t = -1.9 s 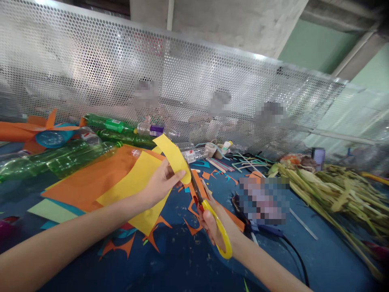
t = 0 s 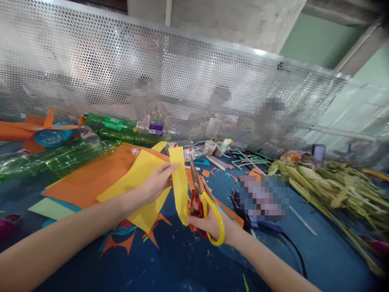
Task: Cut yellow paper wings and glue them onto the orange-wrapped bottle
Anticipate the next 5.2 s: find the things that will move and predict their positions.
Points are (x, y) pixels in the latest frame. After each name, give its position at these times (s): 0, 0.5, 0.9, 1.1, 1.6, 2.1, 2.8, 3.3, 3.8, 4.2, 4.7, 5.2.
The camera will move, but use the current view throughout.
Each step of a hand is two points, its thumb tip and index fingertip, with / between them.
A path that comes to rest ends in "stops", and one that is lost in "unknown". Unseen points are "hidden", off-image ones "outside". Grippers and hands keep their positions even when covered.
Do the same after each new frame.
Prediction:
yellow paper strip: (180, 183) (181, 188) (182, 192) (181, 192) (182, 198) (178, 196) (186, 202) (188, 203) stops
yellow and red scissors: (202, 199) (205, 198) (203, 205) stops
right hand: (184, 219)/(198, 210) (203, 196)/(190, 206) (200, 213)/(189, 209) (200, 216)/(191, 210) unknown

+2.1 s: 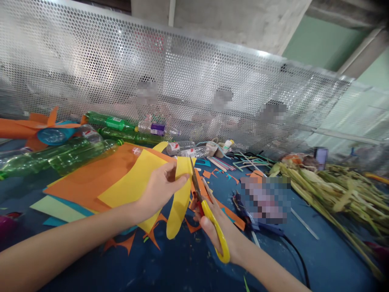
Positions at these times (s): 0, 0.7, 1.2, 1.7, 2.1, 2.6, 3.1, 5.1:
yellow paper strip: (180, 197) (187, 203) (189, 204) (190, 202) (192, 204) (191, 203) (190, 204) (175, 209)
yellow and red scissors: (204, 207) (205, 208) (206, 208) (206, 208) (206, 208) (206, 207) (205, 206) (211, 203)
left hand: (189, 175)/(189, 171) (191, 174)/(192, 171) (192, 176)/(192, 172) (192, 176)/(193, 174) (191, 176)/(194, 173) (191, 175)/(192, 172) (191, 175)/(194, 173) (191, 175)/(191, 184)
right hand: (199, 217)/(192, 209) (200, 214)/(190, 209) (202, 211)/(192, 211) (202, 210)/(191, 213) (200, 210)/(192, 210) (201, 209)/(196, 215) (201, 209)/(196, 215) (208, 205)/(200, 218)

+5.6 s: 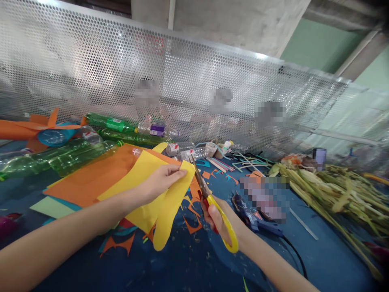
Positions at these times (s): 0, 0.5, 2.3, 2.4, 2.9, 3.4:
yellow paper strip: (171, 204) (169, 198) (154, 173) (155, 173) (158, 174) (158, 173)
yellow and red scissors: (210, 203) (209, 202) (205, 211) (205, 211) (208, 211) (208, 208)
left hand: (188, 171)/(189, 181) (187, 171)/(187, 180) (185, 173)/(182, 191) (184, 172)/(182, 192) (186, 174)/(184, 194) (184, 176)/(181, 191)
right hand: (207, 203)/(209, 217) (206, 203)/(210, 214) (208, 216)/(197, 227) (208, 217)/(195, 229) (209, 217)/(197, 218) (208, 211)/(202, 216)

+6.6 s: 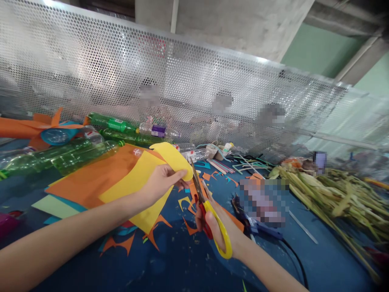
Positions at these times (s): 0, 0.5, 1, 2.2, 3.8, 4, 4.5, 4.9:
yellow paper strip: (173, 157) (173, 157) (175, 158) (176, 160) (178, 159) (178, 156) (179, 161) (191, 183)
yellow and red scissors: (206, 208) (206, 208) (205, 208) hidden (205, 210) (204, 210) (206, 201) (215, 192)
left hand: (189, 172)/(190, 181) (189, 173)/(190, 181) (188, 172)/(189, 179) (183, 165)/(183, 173) (188, 171)/(188, 181) (189, 171)/(188, 180) (190, 175)/(192, 182) (195, 185)/(193, 193)

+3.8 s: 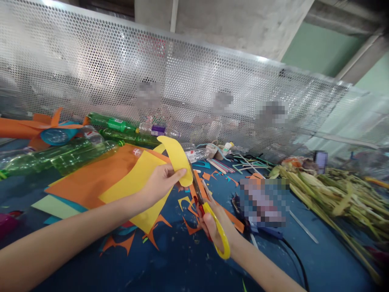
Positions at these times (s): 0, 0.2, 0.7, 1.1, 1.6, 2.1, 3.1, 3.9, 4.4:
yellow paper strip: (177, 158) (177, 156) (179, 160) (191, 183) (186, 171) (179, 199) (180, 175) (187, 182) (188, 183)
yellow and red scissors: (204, 209) (204, 209) (206, 201) (215, 192) (218, 190) (221, 190) hidden (206, 209) (205, 210)
left hand: (188, 171)/(187, 181) (188, 171)/(188, 180) (190, 174)/(192, 181) (194, 185)/(193, 193) (183, 169)/(184, 169) (181, 169)/(187, 183) (184, 168)/(186, 166) (189, 171)/(191, 169) (189, 173)/(191, 171)
right hand: (203, 211)/(196, 216) (203, 211)/(200, 220) (197, 201)/(202, 211) (194, 201)/(207, 200) (201, 196)/(210, 195) (210, 197)/(210, 197) unknown

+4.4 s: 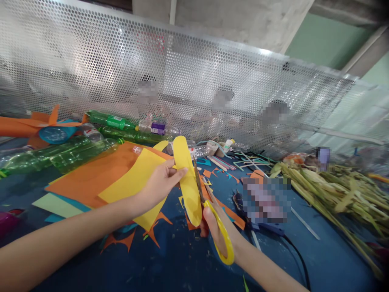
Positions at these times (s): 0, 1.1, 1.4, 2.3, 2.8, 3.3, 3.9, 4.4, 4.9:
yellow paper strip: (188, 181) (188, 180) (187, 180) (187, 184) (190, 189) (190, 191) (189, 190) (190, 194) (192, 198)
left hand: (189, 170)/(191, 168) (190, 170)/(189, 169) (190, 169)/(191, 165) (190, 169)/(193, 169) (193, 174)/(195, 177) (193, 174)/(194, 180) (192, 174)/(193, 178) (194, 177)/(195, 182) (195, 179)/(198, 183)
right hand: (200, 207)/(202, 229) (198, 207)/(201, 223) (197, 205)/(200, 220) (201, 207)/(197, 228) (201, 208)/(195, 215) (199, 204)/(196, 219) (200, 208)/(203, 221) (201, 208)/(195, 215) (201, 206)/(196, 215)

